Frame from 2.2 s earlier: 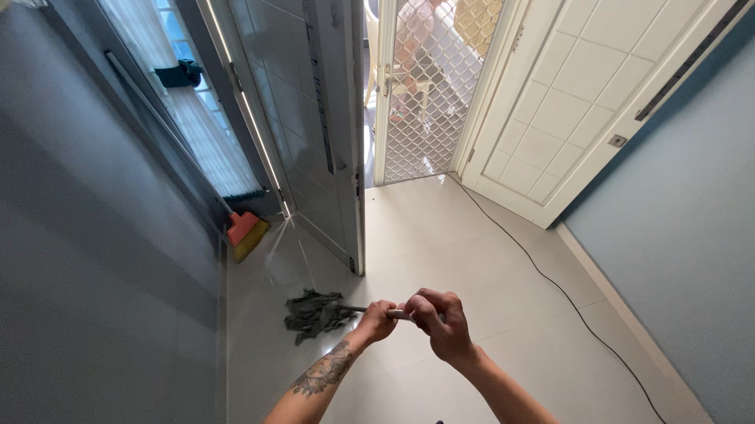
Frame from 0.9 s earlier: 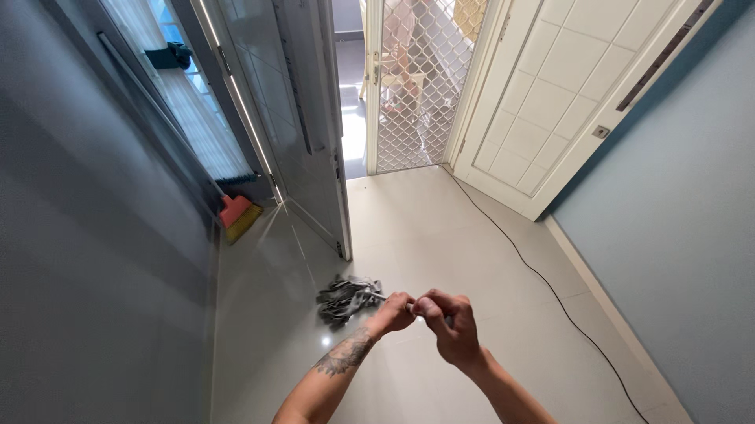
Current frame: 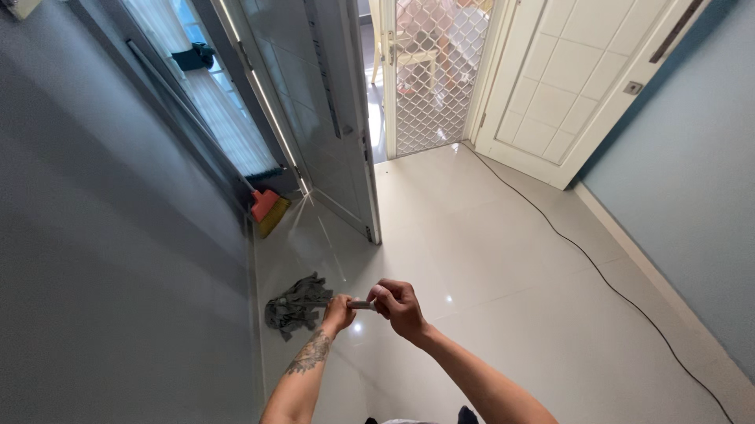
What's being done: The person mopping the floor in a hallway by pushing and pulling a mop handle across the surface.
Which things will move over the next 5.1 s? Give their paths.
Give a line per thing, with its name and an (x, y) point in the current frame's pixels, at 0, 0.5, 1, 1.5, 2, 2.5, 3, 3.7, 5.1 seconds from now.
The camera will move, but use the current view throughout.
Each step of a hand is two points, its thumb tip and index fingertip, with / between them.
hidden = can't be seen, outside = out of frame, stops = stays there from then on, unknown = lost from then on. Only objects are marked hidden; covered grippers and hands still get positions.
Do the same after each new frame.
grey string mop with metal handle: (297, 305) (399, 288) (422, 286) (282, 343) (378, 308) (403, 299) (305, 337) (448, 305) (436, 310)
left hand: (358, 300)/(356, 306) (456, 298)/(455, 298) (437, 311)/(434, 308) (355, 333)/(349, 336) (446, 301)/(448, 304) (441, 317)/(440, 315) (374, 334)/(366, 336) (484, 322)/(472, 317) (493, 316)/(487, 320)
right hand: (376, 285)/(373, 303) (468, 294)/(462, 308) (427, 324)/(426, 336) (380, 322)/(375, 341) (475, 295)/(470, 314) (461, 335)/(451, 335) (415, 342)/(402, 345) (497, 359)/(483, 359) (547, 348)/(526, 347)

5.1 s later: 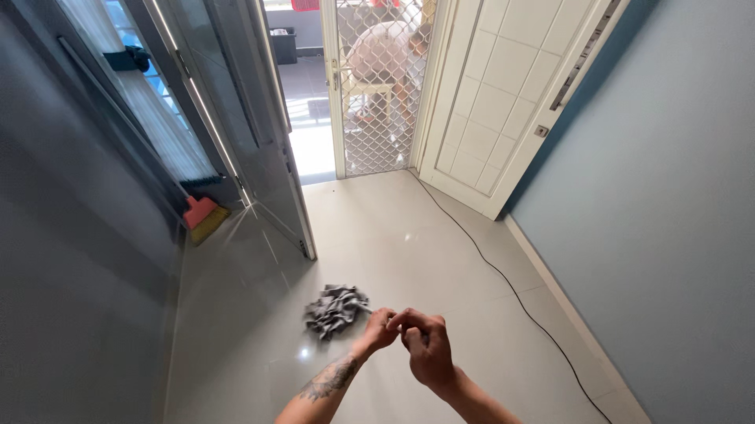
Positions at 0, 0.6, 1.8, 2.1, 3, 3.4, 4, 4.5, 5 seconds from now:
grey string mop with metal handle: (339, 309) (309, 308) (392, 301) (369, 316) (439, 300) (467, 294) (379, 326) (496, 282) (489, 282)
left hand: (404, 320)/(399, 324) (353, 328)/(351, 330) (443, 317)/(442, 317) (422, 318)/(417, 320) (483, 310)/(484, 307) (481, 320)/(478, 316) (434, 324)/(427, 321) (536, 293)/(527, 290) (518, 300)/(512, 302)
right hand: (413, 332)/(395, 332) (358, 335)/(345, 335) (473, 320)/(458, 320) (476, 312)/(463, 310) (547, 307)/(532, 308) (552, 323)/(541, 324) (517, 314)/(505, 315) (639, 287)/(625, 287) (626, 288)/(617, 287)

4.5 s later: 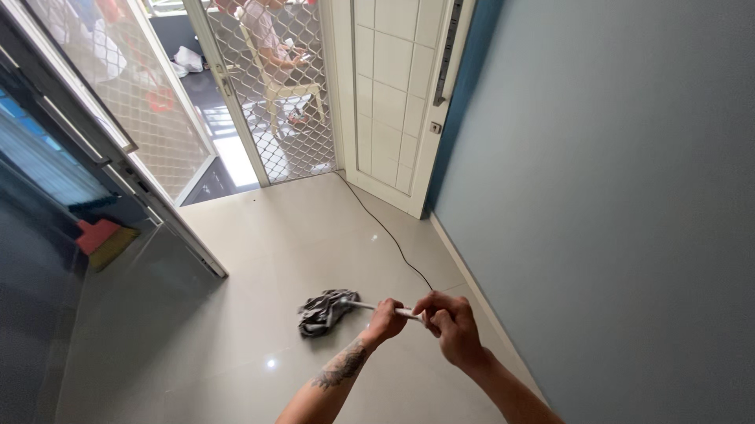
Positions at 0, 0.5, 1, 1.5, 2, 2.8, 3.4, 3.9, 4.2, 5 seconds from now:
grey string mop with metal handle: (333, 309) (327, 309) (282, 332) (426, 276) (383, 279) (423, 230) (405, 236) (350, 276) (433, 261) (341, 352)
left hand: (409, 311)/(402, 308) (389, 320)/(385, 322) (372, 326)/(370, 324) (482, 298)/(475, 290) (428, 296)/(423, 298) (472, 250)/(461, 250) (443, 254)/(437, 258) (421, 289)/(419, 287) (502, 280)/(497, 284) (413, 330)/(406, 330)
right hand: (439, 318)/(419, 319) (434, 317)/(420, 318) (435, 314)/(421, 316) (526, 297)/(508, 296) (489, 291)/(476, 290) (503, 239)/(494, 248) (498, 230)/(489, 238) (484, 257)/(479, 270) (579, 258)/(565, 270) (481, 290)/(475, 303)

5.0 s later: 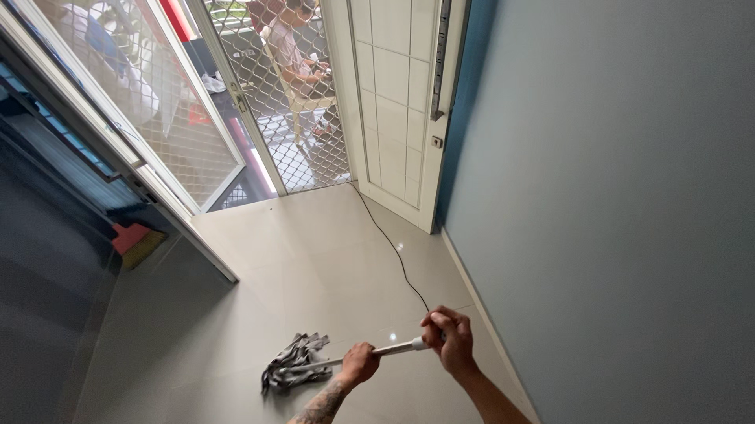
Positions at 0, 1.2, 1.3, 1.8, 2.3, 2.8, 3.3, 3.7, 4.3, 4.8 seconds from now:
grey string mop with metal handle: (295, 366) (373, 361) (355, 366) (230, 405) (353, 399) (378, 417) outside outside outside outside
left hand: (382, 348)/(375, 347) (434, 373)/(425, 364) (415, 373)/(408, 367) (335, 404)/(323, 397) (441, 409)/(439, 403) outside outside outside outside outside
right hand: (435, 315)/(427, 328) (438, 423)/outside (440, 408)/(428, 411) outside outside outside outside outside outside outside

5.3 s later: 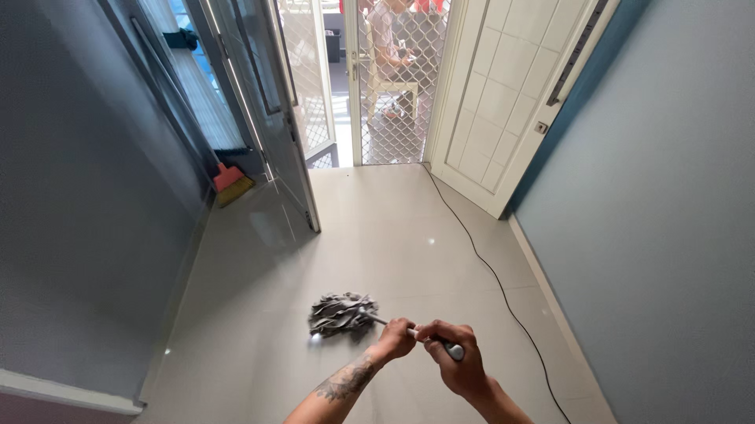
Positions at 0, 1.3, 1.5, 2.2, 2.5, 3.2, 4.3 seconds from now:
grey string mop with metal handle: (347, 313) (229, 319) (261, 319) (181, 315) (132, 327) (200, 335) (179, 353)
left hand: (419, 331)/(419, 333) (326, 342)/(322, 348) (355, 343)/(356, 346) (261, 315)/(256, 323) (230, 328)/(229, 334) (282, 346)/(282, 347) (289, 368)/(292, 366)
right hand: (433, 344)/(422, 343) (328, 355)/(318, 355) (331, 355)/(319, 353) (221, 312)/(211, 308) (214, 330)/(204, 329) (198, 353)/(194, 349) (225, 401)/(210, 398)

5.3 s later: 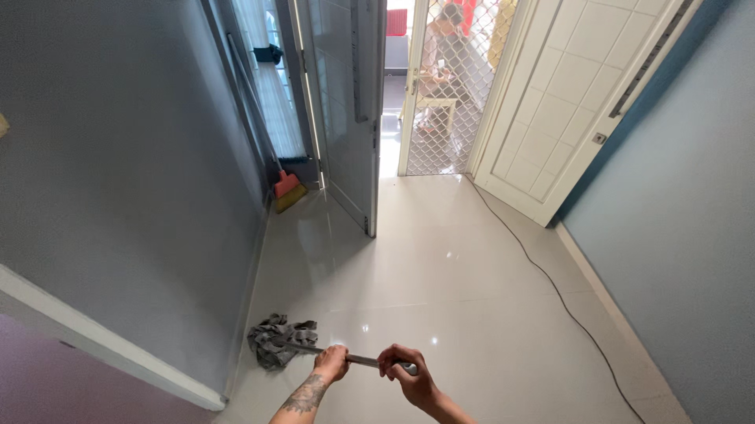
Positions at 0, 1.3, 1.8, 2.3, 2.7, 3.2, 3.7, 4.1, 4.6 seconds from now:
grey string mop with metal handle: (281, 342) (282, 343) (370, 359) (418, 357) (296, 366) (390, 370) (395, 359) (348, 355) (395, 345)
left hand: (352, 360)/(350, 358) (361, 380)/(352, 375) (455, 374)/(448, 378) (466, 377)/(459, 379) (373, 382)/(366, 377) (493, 342)/(483, 349) (465, 339)/(453, 341) (408, 345)/(404, 347) (468, 339)/(463, 347)
right hand: (394, 371)/(383, 366) (400, 399)/(392, 398) (490, 397)/(479, 400) (507, 400)/(496, 397) (415, 386)/(405, 387) (547, 318)/(532, 315) (527, 320)/(516, 317) (461, 332)/(450, 331) (523, 338)/(508, 336)

